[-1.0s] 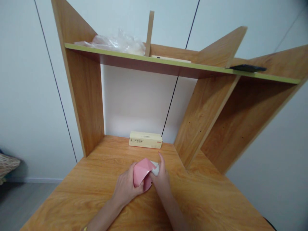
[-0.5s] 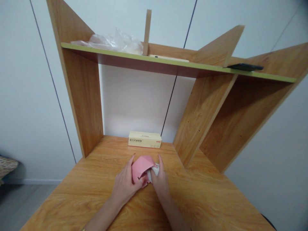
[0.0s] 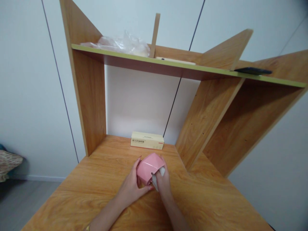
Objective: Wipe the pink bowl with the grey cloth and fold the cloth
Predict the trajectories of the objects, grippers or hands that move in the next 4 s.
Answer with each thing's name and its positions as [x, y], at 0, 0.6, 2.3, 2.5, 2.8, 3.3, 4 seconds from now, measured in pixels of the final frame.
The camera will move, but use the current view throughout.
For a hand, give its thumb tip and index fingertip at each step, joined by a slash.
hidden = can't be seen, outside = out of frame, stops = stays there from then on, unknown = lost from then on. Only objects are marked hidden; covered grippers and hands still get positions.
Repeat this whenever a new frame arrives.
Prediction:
right hand: [154, 168]/[159, 158] [153, 168]/[160, 158] [158, 168]/[160, 158] [155, 165]/[155, 161] [149, 169]/[151, 163] [156, 170]/[162, 157] unknown

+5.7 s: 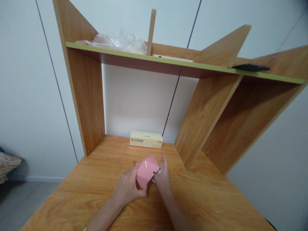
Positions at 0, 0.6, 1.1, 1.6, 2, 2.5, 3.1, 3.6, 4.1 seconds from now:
pink faceted bowl: [147, 171] [144, 169] [140, 164] [146, 169] [147, 170] [141, 168] [145, 172] [146, 175] [147, 166]
grey cloth: [158, 171] [155, 171] [152, 169] [153, 176] [157, 172] [155, 169] [155, 173] [156, 166] [157, 171]
left hand: [142, 185]/[142, 164] [142, 181]/[138, 162] [139, 176]/[133, 159] [139, 182]/[139, 163] [143, 184]/[142, 162] [140, 176]/[136, 162] [144, 183]/[140, 165] [148, 184]/[143, 166] [145, 177]/[134, 154]
right hand: [154, 170]/[162, 155] [153, 164]/[165, 153] [149, 166]/[158, 160] [147, 169]/[156, 157] [155, 169]/[165, 153] [155, 166]/[164, 152] [152, 168]/[163, 152] [155, 169]/[158, 152] [158, 166]/[165, 154]

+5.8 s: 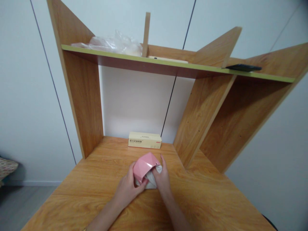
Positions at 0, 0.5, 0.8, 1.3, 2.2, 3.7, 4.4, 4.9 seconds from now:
pink faceted bowl: [146, 167] [142, 171] [142, 172] [146, 166] [143, 169] [147, 165] [144, 170] [132, 160]
grey cloth: [152, 178] [150, 181] [151, 181] [149, 181] [147, 185] [151, 179] [152, 179] [150, 177]
left hand: [145, 181]/[137, 163] [141, 184]/[136, 166] [141, 182]/[138, 164] [145, 182]/[138, 164] [139, 181]/[136, 163] [145, 181]/[137, 159] [143, 182]/[139, 164] [131, 162]/[127, 164]
right hand: [154, 166]/[161, 155] [152, 170]/[157, 154] [154, 169]/[160, 153] [149, 166]/[153, 158] [145, 171]/[153, 158] [154, 166]/[162, 153] [154, 167]/[162, 153] [156, 165]/[165, 156]

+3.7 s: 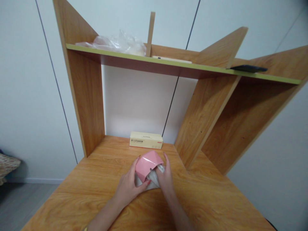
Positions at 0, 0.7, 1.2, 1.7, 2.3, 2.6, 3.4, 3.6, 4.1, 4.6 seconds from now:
pink faceted bowl: [149, 165] [146, 170] [134, 160] [134, 158] [149, 161] [169, 163] stops
grey cloth: [153, 179] [154, 179] [151, 177] [143, 185] [143, 185] [143, 185] [143, 185] [143, 185] [142, 184] [149, 185]
left hand: [147, 181]/[139, 159] [145, 182]/[141, 164] [133, 161]/[128, 163] [129, 160]/[127, 164] [141, 171]/[140, 163] [141, 174]/[141, 178] [135, 170]/[134, 175] [134, 168]/[134, 173] [132, 169]/[133, 171] [131, 176]/[135, 175]
right hand: [156, 167]/[164, 154] [156, 167]/[163, 153] [158, 165]/[166, 157] [146, 172]/[150, 160] [159, 159]/[157, 154] [176, 161]/[175, 159] unknown

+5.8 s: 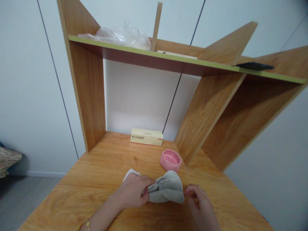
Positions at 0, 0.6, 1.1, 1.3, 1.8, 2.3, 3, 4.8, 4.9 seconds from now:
grey cloth: [161, 188] [160, 201] [163, 201] [162, 201] [160, 204] [162, 195] [168, 192] [158, 203] [158, 203]
right hand: [190, 198]/[185, 197] [185, 199]/[180, 195] [181, 196]/[178, 177] [181, 193]/[178, 187] [193, 219]/[184, 213] [189, 202]/[185, 200] [199, 195]/[196, 199] unknown

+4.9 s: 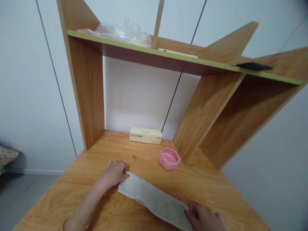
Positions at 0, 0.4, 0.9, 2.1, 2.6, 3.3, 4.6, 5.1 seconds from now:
grey cloth: [156, 200] [155, 200] [157, 198] [141, 185] [141, 185] [173, 177] stops
left hand: [126, 175]/[126, 176] [127, 167]/[126, 171] [135, 169]/[136, 169] [126, 157]/[131, 151] [131, 165]/[135, 161] [132, 165]/[136, 161] [142, 167]/[142, 160] [142, 168]/[142, 160]
right hand: [189, 211]/[189, 218] [191, 208]/[190, 217] [185, 204]/[188, 209] [131, 166]/[130, 160] [156, 177]/[157, 169] [188, 177]/[184, 172] [135, 172]/[132, 161] [134, 172]/[131, 161]

